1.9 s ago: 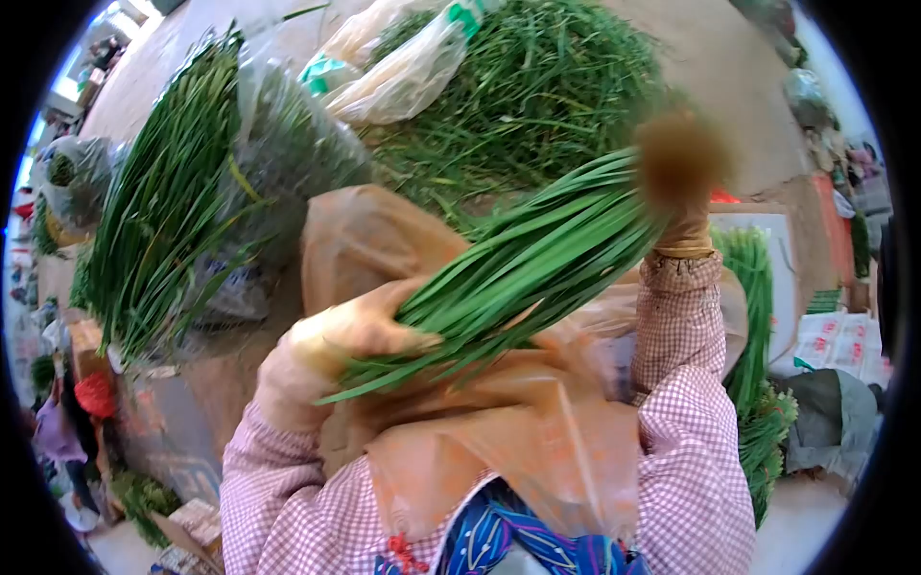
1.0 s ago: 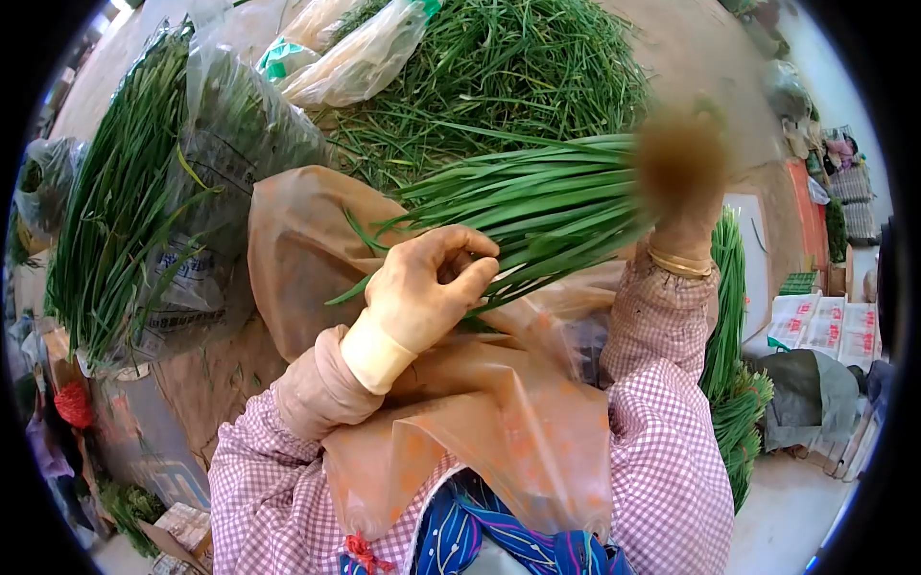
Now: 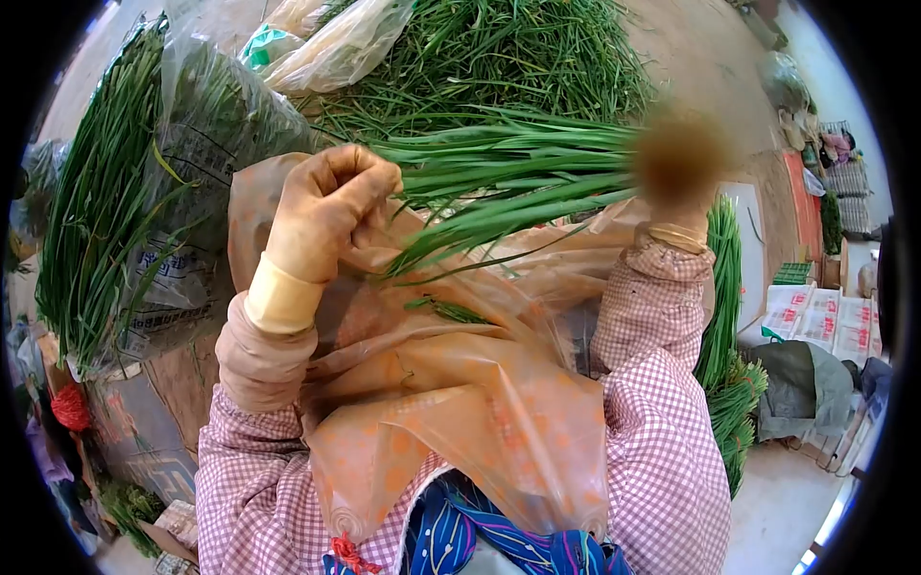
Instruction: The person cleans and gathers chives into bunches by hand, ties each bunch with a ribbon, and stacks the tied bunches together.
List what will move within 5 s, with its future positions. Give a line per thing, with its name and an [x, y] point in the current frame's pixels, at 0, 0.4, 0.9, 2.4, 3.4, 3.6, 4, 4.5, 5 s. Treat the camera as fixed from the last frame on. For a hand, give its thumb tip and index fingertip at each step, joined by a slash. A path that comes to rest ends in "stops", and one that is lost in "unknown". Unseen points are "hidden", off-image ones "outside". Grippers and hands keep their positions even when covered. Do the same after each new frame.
handful of green chives: [535, 175] [531, 171] [538, 165] [260, 228] [271, 239] [271, 243] [271, 247] [304, 217] [272, 235]
left hand: [400, 168]/[397, 181] [447, 231]/[448, 221] [508, 223]/[522, 193] [296, 378]/[315, 308] [321, 364]/[325, 314] [325, 364]/[327, 314] [317, 369]/[319, 326] [305, 397]/[329, 345] [279, 388]/[296, 365]
right hand: [693, 117]/[687, 127] [683, 114]/[677, 122] [660, 109]/[655, 122] [298, 368]/[277, 342] [262, 216]/[272, 192] [258, 216]/[277, 206] [270, 254]/[269, 233] [275, 387]/[274, 370] [558, 105]/[547, 97]

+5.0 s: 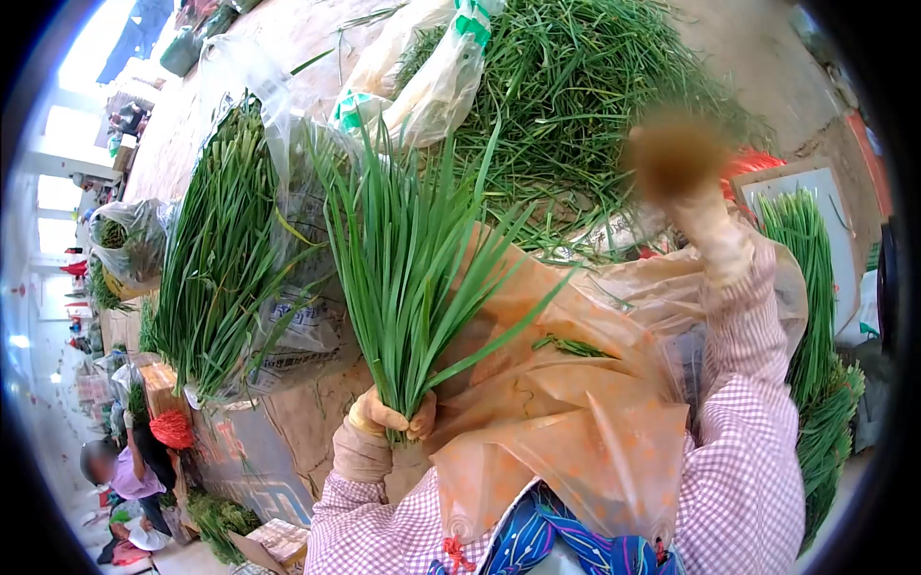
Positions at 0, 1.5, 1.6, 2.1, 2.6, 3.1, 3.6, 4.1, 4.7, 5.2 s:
handful of green chives: [403, 287] [504, 284] [494, 292] [503, 289] [462, 310] [457, 310] [493, 298] [490, 296] [453, 210] [669, 241]
left hand: [412, 419]/[428, 400] [381, 334]/[391, 271] [387, 331]/[407, 279] [388, 328]/[403, 275] [390, 330]/[409, 283] [394, 331]/[417, 282] [397, 331]/[413, 283] [396, 332]/[416, 286] [452, 311]/[471, 275] [641, 318]/[616, 334]
right hand: [637, 143]/[626, 136] [583, 162]/[583, 158] [636, 129]/[637, 132] [607, 187]/[595, 189] [469, 280]/[480, 269] [458, 274]/[467, 270] [567, 191]/[564, 181] [545, 167]/[540, 179] [600, 303]/[595, 276] [557, 318]/[542, 265]

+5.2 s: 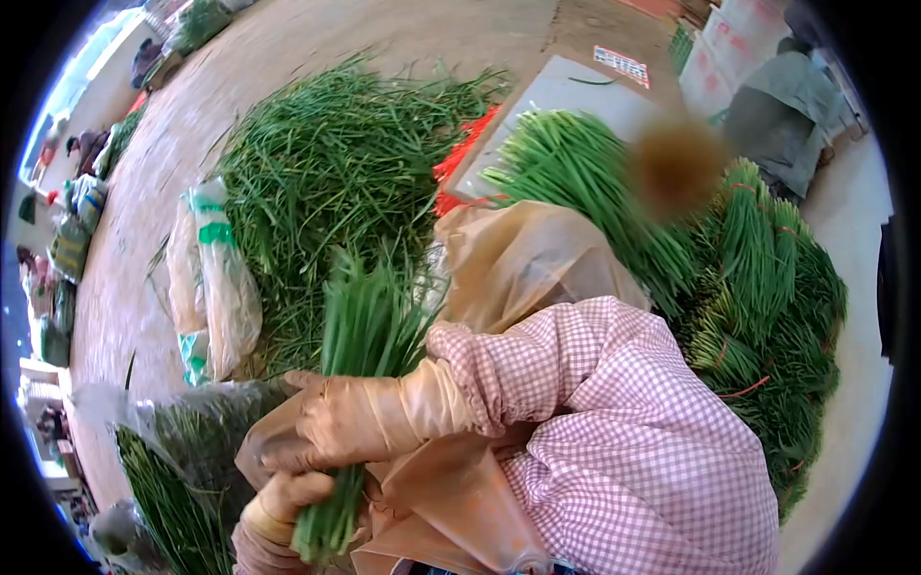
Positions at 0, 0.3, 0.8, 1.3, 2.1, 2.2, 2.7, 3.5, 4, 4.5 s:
handful of green chives: [360, 359] [596, 199] [690, 182] [580, 140] hidden hidden hidden hidden hidden hidden
red ribbon: hidden hidden [633, 136] [633, 136] [633, 136] [633, 136] [511, 199] [509, 200] [532, 196] [569, 173]
left hand: [327, 471]/[367, 461] [276, 300]/[337, 295] [536, 180]/[526, 163] [599, 194]/[592, 202] [494, 186]/[495, 181] [491, 179]/[500, 173] [486, 191]/[482, 181] [488, 199]/[485, 195] [514, 194]/[509, 196] [556, 179]/[554, 172]
right hand: [337, 469]/[271, 469] [549, 147]/[535, 107] [662, 157]/[658, 141] [566, 152]/[592, 117] [534, 213]/[528, 200] [539, 227]/[534, 218] [554, 201]/[553, 199] [529, 184]/[521, 180] [541, 189]/[533, 182] [554, 164]/[561, 163]

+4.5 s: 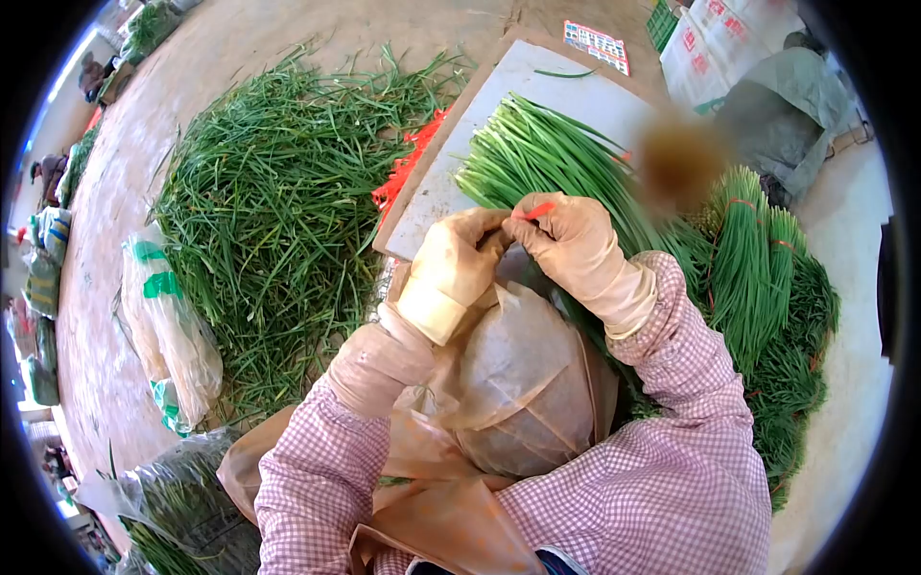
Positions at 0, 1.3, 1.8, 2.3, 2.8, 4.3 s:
red ribbon: [532, 213] [442, 248] [453, 257] [533, 231] [537, 184] [537, 177]
left hand: [512, 238]/[512, 221] [454, 250]/[457, 247] [449, 252]/[450, 254] [518, 249]/[509, 236] [525, 218]/[522, 222] [531, 219]/[524, 222]
right hand: [508, 226]/[519, 219] [606, 163]/[614, 178] [578, 148]/[585, 150] [560, 171]/[556, 153] [553, 187]/[547, 172] [548, 198]/[554, 193]

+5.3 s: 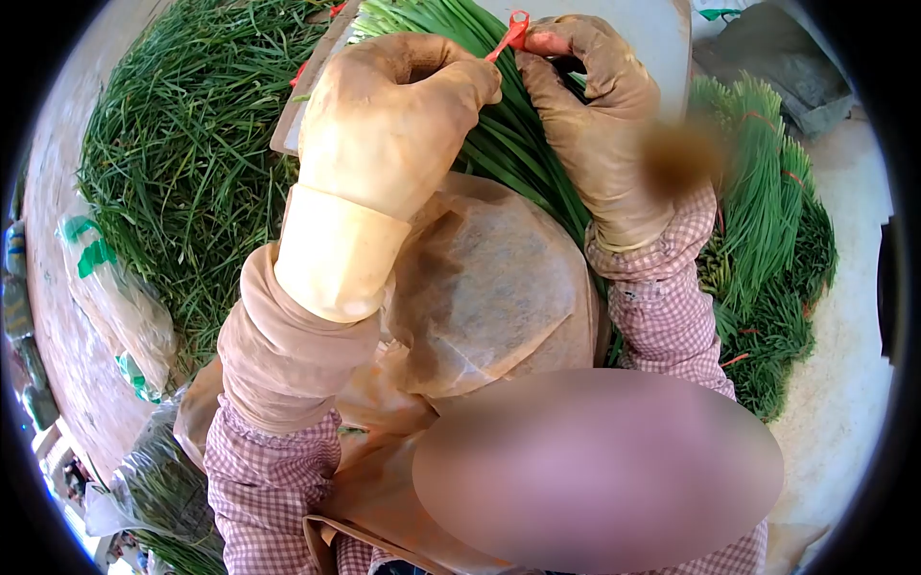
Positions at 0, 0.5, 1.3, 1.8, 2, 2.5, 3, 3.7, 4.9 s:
red ribbon: [509, 36] [499, 48] [496, 39] [519, 42] [515, 41] [521, 44] [521, 41] [487, 21] [504, 45]
left hand: [467, 76]/[474, 90] [469, 79]/[475, 92] [485, 72]/[474, 80] [480, 81]/[478, 88] [473, 80]/[471, 87] [488, 82]/[483, 86] [492, 71]/[494, 86] [483, 50]/[478, 56] [477, 44]/[469, 41]
right hand: [527, 57]/[530, 42] [519, 53]/[515, 38] [532, 43]/[519, 26] [529, 43]/[525, 37] [530, 38]/[525, 36] [539, 42]/[527, 35] [536, 43]/[529, 41] [534, 52]/[525, 40] [523, 50]/[515, 32]

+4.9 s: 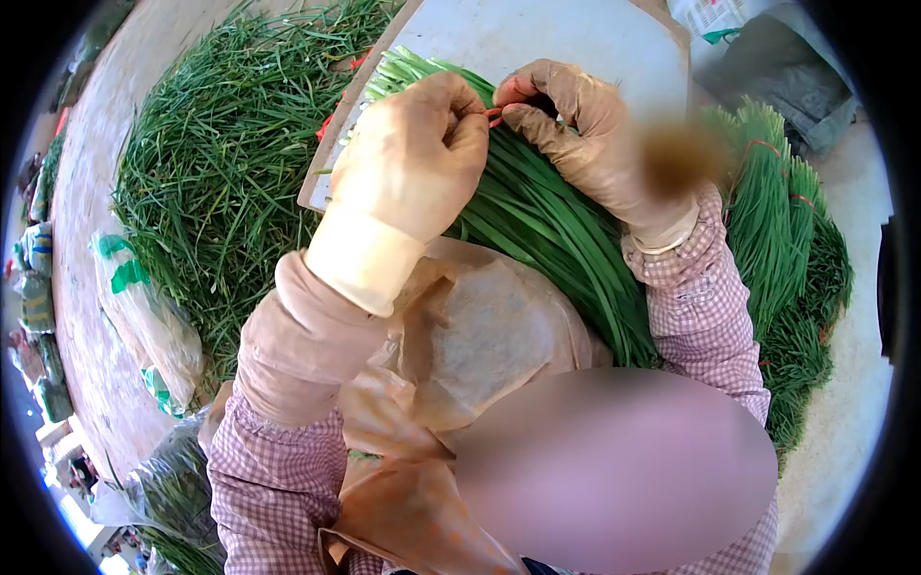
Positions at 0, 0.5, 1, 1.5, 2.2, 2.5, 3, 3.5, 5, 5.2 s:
large bunch of cleaned chives: [525, 194] [525, 194] [525, 194] [525, 194] [525, 194] [525, 194] [522, 175] [548, 85] [586, 23] [493, 120]
red ribbon: [494, 115] [461, 139] [481, 174] [499, 114] [498, 122] [493, 126] [483, 128] [514, 170] hidden [474, 126]
left hand: [469, 117]/[464, 112] [438, 179]/[434, 114] [449, 215]/[445, 185] [486, 158]/[479, 164] [487, 146]/[480, 151] [483, 142]/[476, 147] [452, 206]/[504, 82] [489, 120]/[457, 49] [450, 197]/outside [442, 196]/[432, 60]
right hand: [510, 119]/[503, 101] [509, 112]/[507, 106] [513, 113]/[512, 102] [510, 122]/[510, 117] [516, 131]/[503, 120] [505, 128]/[497, 121] [508, 44]/[515, 37] [561, 278]/[562, 285] [507, 150]/[493, 119] [471, 213]/[465, 234]

